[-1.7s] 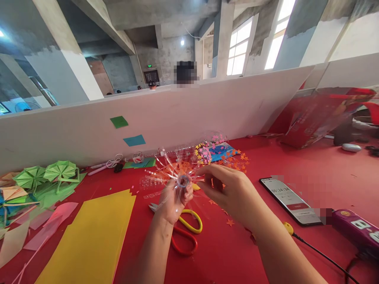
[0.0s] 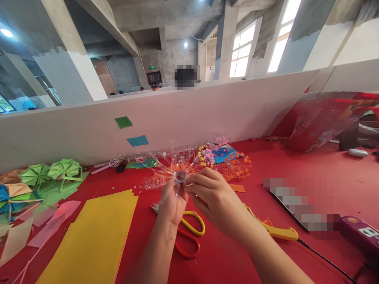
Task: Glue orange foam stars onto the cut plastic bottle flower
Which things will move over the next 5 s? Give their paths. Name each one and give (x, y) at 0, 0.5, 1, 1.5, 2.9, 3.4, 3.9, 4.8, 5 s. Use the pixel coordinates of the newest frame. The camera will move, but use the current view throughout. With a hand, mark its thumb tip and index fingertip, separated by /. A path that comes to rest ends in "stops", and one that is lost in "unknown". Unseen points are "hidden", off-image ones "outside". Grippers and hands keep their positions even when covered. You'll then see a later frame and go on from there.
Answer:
clear cut plastic bottle flower: (181, 176) (183, 178) (180, 178) (181, 179) (186, 187) (187, 189) (184, 188) stops
left hand: (176, 172)/(180, 173) (181, 173)/(182, 177) (176, 173)/(179, 175) (179, 173)/(186, 176) (189, 178)/(189, 194) (191, 178)/(190, 194) (189, 179)/(187, 195) (183, 173)/(186, 188) (184, 173)/(188, 189)
right hand: (187, 191)/(186, 199) (187, 192)/(186, 200) (200, 188)/(193, 187) (220, 175)/(216, 180) (211, 179)/(203, 182) (202, 187)/(197, 191) (219, 177)/(212, 181) (212, 186)/(206, 189) (218, 180)/(211, 180)

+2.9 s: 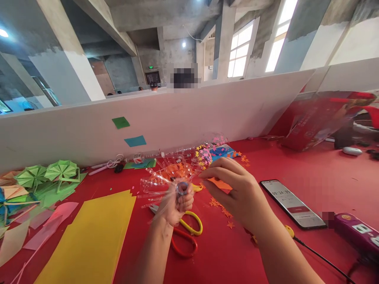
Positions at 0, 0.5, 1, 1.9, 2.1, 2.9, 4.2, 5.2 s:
left hand: (187, 178)/(186, 194) (188, 178)/(187, 194) (186, 179)/(184, 195) (180, 173)/(183, 188) (181, 173)/(185, 189) (190, 178)/(189, 198) stops
right hand: (207, 179)/(199, 182) (198, 187)/(193, 191) (214, 177)/(208, 181) (207, 186)/(201, 189) (213, 179)/(206, 179) (210, 175)/(203, 173) (196, 179)/(197, 184) (205, 183)/(199, 183)

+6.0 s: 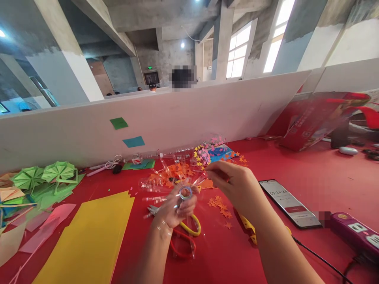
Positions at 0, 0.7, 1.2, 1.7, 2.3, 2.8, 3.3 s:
clear cut plastic bottle flower: (185, 192) (182, 181) (173, 183) (180, 190) stops
left hand: (189, 180)/(194, 195) (181, 175)/(185, 177) (171, 169)/(178, 184) (182, 173)/(184, 196) (184, 175)/(181, 193) stops
right hand: (211, 173)/(207, 176) (208, 175)/(204, 178) (197, 189)/(192, 191) (211, 182)/(204, 187) (195, 192)/(189, 191) (193, 193)/(185, 183) (190, 197)/(181, 198)

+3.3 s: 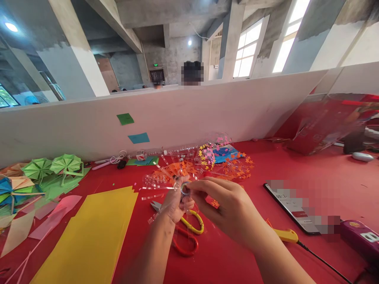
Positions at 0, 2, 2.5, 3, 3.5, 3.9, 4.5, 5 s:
clear cut plastic bottle flower: (185, 189) (184, 187) (182, 186) (182, 184) (185, 180) stops
left hand: (189, 174)/(185, 191) (188, 174)/(185, 189) (184, 170)/(184, 188) (184, 169)/(186, 187) (185, 173)/(186, 177) (182, 172)/(183, 173) stops
right hand: (198, 194)/(189, 195) (197, 191)/(187, 182) (201, 190)/(190, 184) (228, 178)/(220, 175) (219, 183)/(212, 184) (206, 178)/(201, 176) (203, 180)/(198, 177) (201, 180)/(195, 173)

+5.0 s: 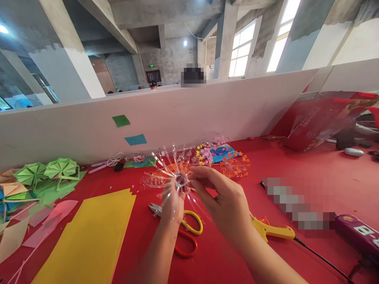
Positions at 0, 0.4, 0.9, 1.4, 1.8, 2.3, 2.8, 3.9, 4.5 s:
right hand: (197, 181)/(191, 174) (198, 179)/(189, 179) (199, 180)/(192, 175) (198, 180)/(188, 178) (199, 181)/(189, 181) (199, 182)/(192, 190) (200, 181)/(197, 181) (216, 170)/(209, 169) (213, 182)/(204, 183)

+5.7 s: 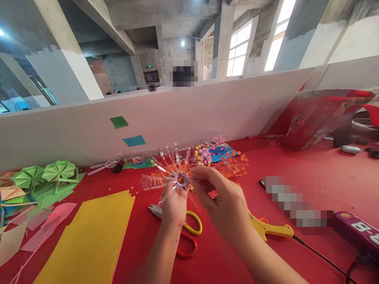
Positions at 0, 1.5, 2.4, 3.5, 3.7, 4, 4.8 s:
clear cut plastic bottle flower: (182, 180) (183, 180) (182, 179) (174, 175) (178, 175) (174, 175) (177, 177)
right hand: (197, 182)/(190, 176) (199, 180)/(192, 181) (199, 179)/(193, 178) (188, 188)/(186, 202) (188, 189)/(188, 205) (188, 187)/(181, 194) (222, 174)/(212, 175)

